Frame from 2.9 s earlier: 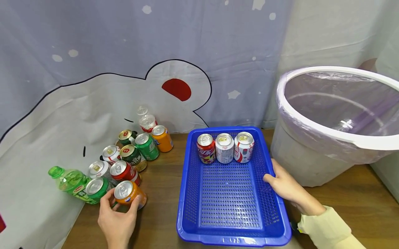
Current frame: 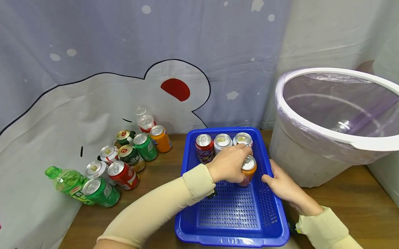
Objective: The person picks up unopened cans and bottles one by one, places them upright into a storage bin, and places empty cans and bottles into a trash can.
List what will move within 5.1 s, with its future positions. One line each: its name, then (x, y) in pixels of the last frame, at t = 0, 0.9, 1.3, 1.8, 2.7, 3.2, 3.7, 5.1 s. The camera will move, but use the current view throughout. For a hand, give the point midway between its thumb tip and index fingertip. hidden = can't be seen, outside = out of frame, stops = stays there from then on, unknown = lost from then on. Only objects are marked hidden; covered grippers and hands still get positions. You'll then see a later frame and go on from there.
left hand: (246, 167) (250, 163) (250, 163) (247, 162) (206, 155) (167, 167) (138, 173) (123, 165)

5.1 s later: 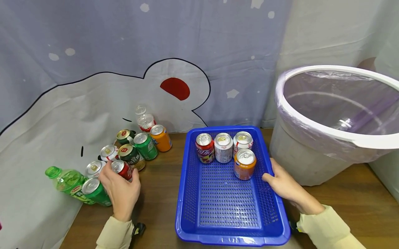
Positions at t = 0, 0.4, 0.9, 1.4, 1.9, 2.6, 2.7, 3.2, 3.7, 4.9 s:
red cola can: (123, 171) (124, 171) (131, 172) (134, 173) (140, 172) (157, 160) (160, 158) (186, 152) (209, 158) (225, 165)
left hand: (124, 165) (124, 165) (130, 168) (132, 167) (139, 167) (158, 155) (161, 153) (186, 148) (212, 153) (227, 162)

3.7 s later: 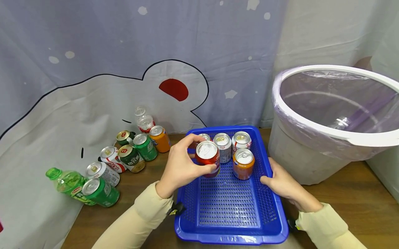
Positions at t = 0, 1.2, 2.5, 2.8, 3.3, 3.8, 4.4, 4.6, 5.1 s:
red cola can: (208, 158) (224, 164) (227, 168) (226, 168) (223, 165) stops
left hand: (210, 153) (225, 162) (230, 160) (229, 160) (220, 156) (187, 153) (129, 166) (111, 173) (87, 183)

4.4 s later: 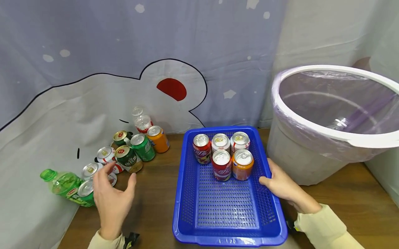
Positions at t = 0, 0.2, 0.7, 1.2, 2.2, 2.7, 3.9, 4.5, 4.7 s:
green soda can: (87, 192) (87, 192) (87, 192) (97, 193) (97, 193) (99, 194) (152, 170) (184, 163) (191, 163)
left hand: (126, 167) (108, 174) (83, 185) (90, 186) (92, 188) (95, 187) (150, 166) (184, 160) (190, 159)

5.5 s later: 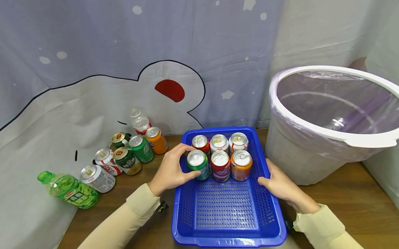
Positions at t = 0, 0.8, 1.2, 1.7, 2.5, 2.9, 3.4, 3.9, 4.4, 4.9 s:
orange soda can: (156, 140) (156, 140) (156, 140) (156, 140) (156, 140) (156, 140) (156, 135) (157, 135) (160, 138) (167, 138)
left hand: (199, 161) (200, 162) (200, 162) (200, 161) (180, 142) (165, 136) (157, 133) (156, 134) (156, 134) (165, 136)

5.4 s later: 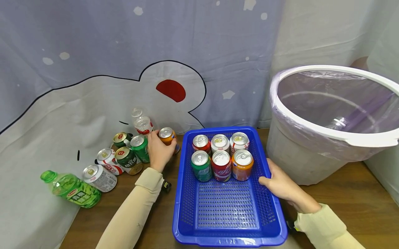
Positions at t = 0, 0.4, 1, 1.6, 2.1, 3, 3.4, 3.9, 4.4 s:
orange soda can: (168, 138) (169, 139) (163, 141) (161, 148) (192, 156) (241, 185) (246, 189) (250, 188) (250, 188)
left hand: (168, 134) (169, 136) (163, 138) (160, 144) (191, 152) (241, 186) (246, 191) (248, 188) (247, 184)

